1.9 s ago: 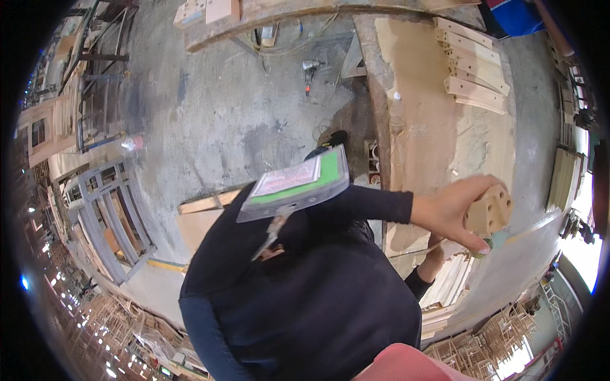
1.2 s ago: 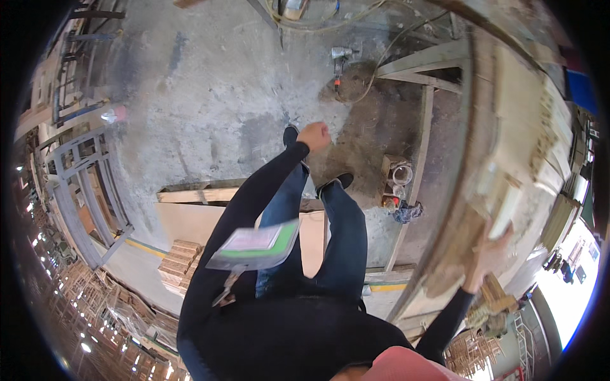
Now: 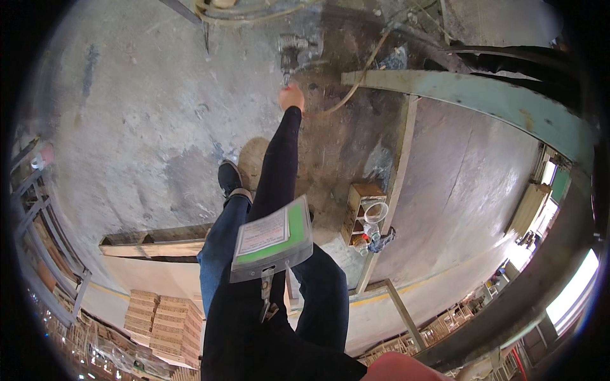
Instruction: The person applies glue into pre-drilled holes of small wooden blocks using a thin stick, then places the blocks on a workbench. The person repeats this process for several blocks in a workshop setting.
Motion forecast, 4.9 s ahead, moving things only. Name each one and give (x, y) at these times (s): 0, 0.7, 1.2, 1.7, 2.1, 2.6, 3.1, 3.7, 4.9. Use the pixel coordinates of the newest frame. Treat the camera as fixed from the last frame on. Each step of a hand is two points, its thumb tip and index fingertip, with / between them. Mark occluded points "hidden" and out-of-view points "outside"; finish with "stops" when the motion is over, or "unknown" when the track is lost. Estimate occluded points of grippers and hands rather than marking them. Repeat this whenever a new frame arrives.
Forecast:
thin wooden glue stick: hidden (485, 316) outside outside outside outside outside outside hidden
pair of drilled wooden blocks: hidden (499, 302) (522, 374) hidden hidden hidden outside outside outside
left hand: (299, 83)/(300, 92) (246, 248)/(242, 248) outside/(518, 366) unknown
right hand: (498, 322)/(514, 320) (484, 307)/(509, 301) outside/(520, 373) outside outside outside outside outside unknown

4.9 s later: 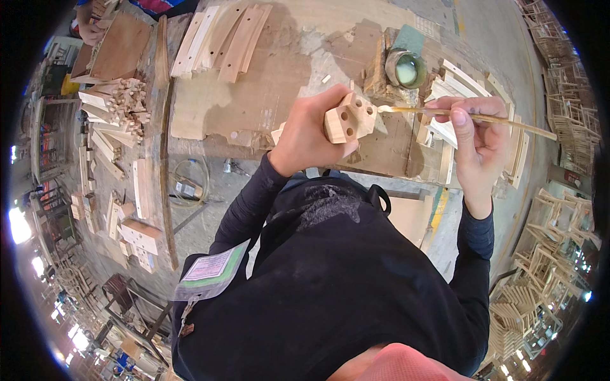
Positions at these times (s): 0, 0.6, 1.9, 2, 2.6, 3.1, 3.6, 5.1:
thin wooden glue stick: (467, 115) (458, 118) (457, 110) (460, 112) (464, 114) (445, 133) (448, 145) (429, 109)
pair of drilled wooden blocks: (338, 122) (334, 127) (334, 131) (333, 132) (333, 132) (331, 128) (329, 128) (316, 121)
left hand: (349, 136)/(354, 109) (354, 140)/(355, 110) (361, 143)/(359, 114) (362, 143)/(359, 115) (362, 144)/(359, 113) (360, 141)/(357, 108) (356, 138)/(355, 109) (347, 130)/(340, 104)
right hand: (454, 108)/(457, 105) (431, 114)/(438, 106) (420, 106)/(424, 100) (421, 108)/(423, 101) (437, 106)/(444, 101) (407, 132)/(416, 124) (409, 139)/(422, 129) (388, 104)/(395, 99)

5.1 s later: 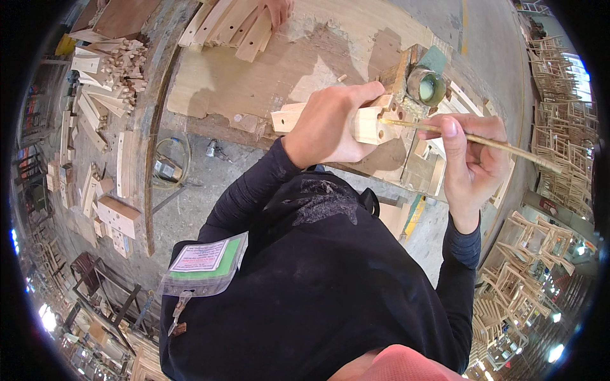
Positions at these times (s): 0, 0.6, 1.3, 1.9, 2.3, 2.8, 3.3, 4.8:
thin wooden glue stick: (472, 137) (449, 113) (428, 99) (494, 200) (486, 196) (452, 160) (456, 153) (454, 125)
pair of drilled wooden blocks: (355, 121) (340, 117) (328, 110) (258, 15) (246, 12) (254, 19) stops
pair of drilled wooden blocks: hidden hidden hidden (459, 161) (459, 161) (459, 161) (459, 160) (376, 121)
left hand: (377, 135)/(378, 109) (360, 129)/(360, 100) (342, 122)/(346, 93) outside (265, 11)/outside (330, 128)/(332, 112) (381, 154)/(388, 145) (369, 128)/(368, 107)
right hand: (440, 124)/(444, 120) (420, 110)/(451, 105) (410, 93)/(432, 94) (497, 196)/(498, 194) (485, 196)/(486, 189) (439, 159)/(446, 146) (440, 155)/(450, 143) (455, 119)/(449, 114)

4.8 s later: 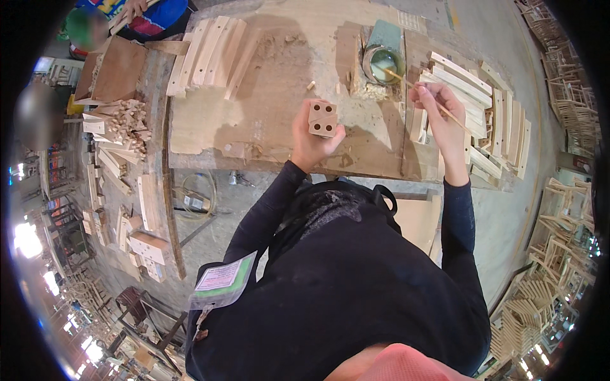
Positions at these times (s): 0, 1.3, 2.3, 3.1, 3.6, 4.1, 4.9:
thin wooden glue stick: (426, 96) (423, 77) (444, 108) (451, 108) (444, 103) (450, 107) (447, 134)
pair of drilled wooden blocks: (322, 119) (324, 113) (315, 132) (314, 134) (313, 140) stops
left hand: (339, 128)/(328, 107) (332, 137)/(327, 108) (349, 144)/(342, 118) (351, 145)/(344, 121) (353, 150)/(348, 124) (351, 155)/(347, 125) (352, 145)/(345, 119)
right hand: (424, 89)/(418, 85) (432, 78)/(427, 74) (422, 110)/(429, 100) (436, 106)/(444, 98) (423, 103)/(429, 95) (427, 107)/(438, 96) (420, 135)/(431, 126)

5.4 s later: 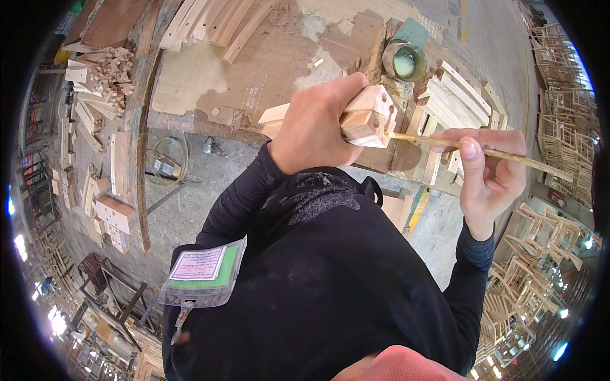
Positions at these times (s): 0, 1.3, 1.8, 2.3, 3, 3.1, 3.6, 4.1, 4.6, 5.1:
thin wooden glue stick: (481, 150) (481, 146) (480, 145) (477, 131) (403, 132) (382, 140) (451, 100) (439, 94) (436, 91) (430, 85)
pair of drilled wooden blocks: (343, 119) (348, 122) (347, 119) (301, 92) (369, 98) (355, 109) (323, 78) (327, 87) (328, 89) (334, 92)
left hand: (367, 131)/(364, 104) (365, 138)/(371, 105) (363, 134)/(371, 100) (238, 54)/(253, 53) (357, 122)/(340, 88) (368, 126)/(355, 69) (353, 102)/(337, 67) (352, 111)/(334, 78) (351, 110)/(332, 78) (352, 115)/(339, 81)
right hand: (460, 141)/(473, 138) (459, 132)/(470, 134) (457, 133)/(466, 131) (463, 131)/(464, 110) (349, 113)/(377, 81) (338, 121)/(365, 85) (463, 98)/(446, 84) (428, 88)/(429, 88) (436, 89)/(433, 85) (442, 92)/(436, 89)

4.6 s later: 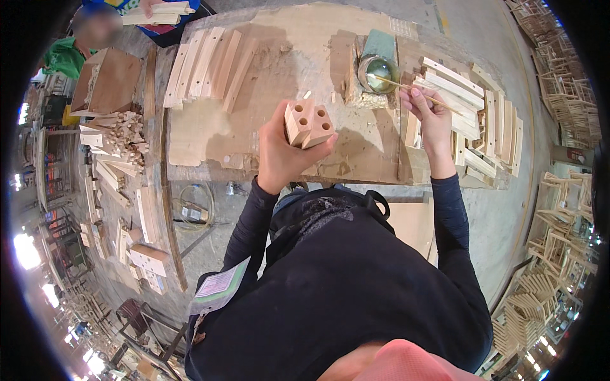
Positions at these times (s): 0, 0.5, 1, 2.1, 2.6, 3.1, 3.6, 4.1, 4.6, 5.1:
thin wooden glue stick: (417, 92) (411, 88) (443, 126) (438, 134) (443, 121) (442, 124) (447, 129) (437, 140) (440, 141) (442, 124)
pair of drilled wooden blocks: (309, 124) (316, 125) (325, 133) (321, 140) (326, 141) (327, 145) (326, 145) (326, 148) stops
left hand: (334, 137)/(310, 114) (336, 142)/(317, 114) (348, 149)/(332, 121) (345, 151)/(334, 121) (347, 157)/(333, 123) (348, 160)/(336, 125) (347, 158)/(335, 125) (351, 160)/(341, 131) stops
right hand: (415, 91)/(412, 87) (424, 91)/(418, 90) (444, 122)/(446, 114) (426, 135)/(436, 121) (439, 116)/(439, 107) (429, 121)/(434, 112) (451, 121)/(451, 114) (432, 134)/(434, 126) (436, 133)/(439, 124) (441, 115)/(443, 111)

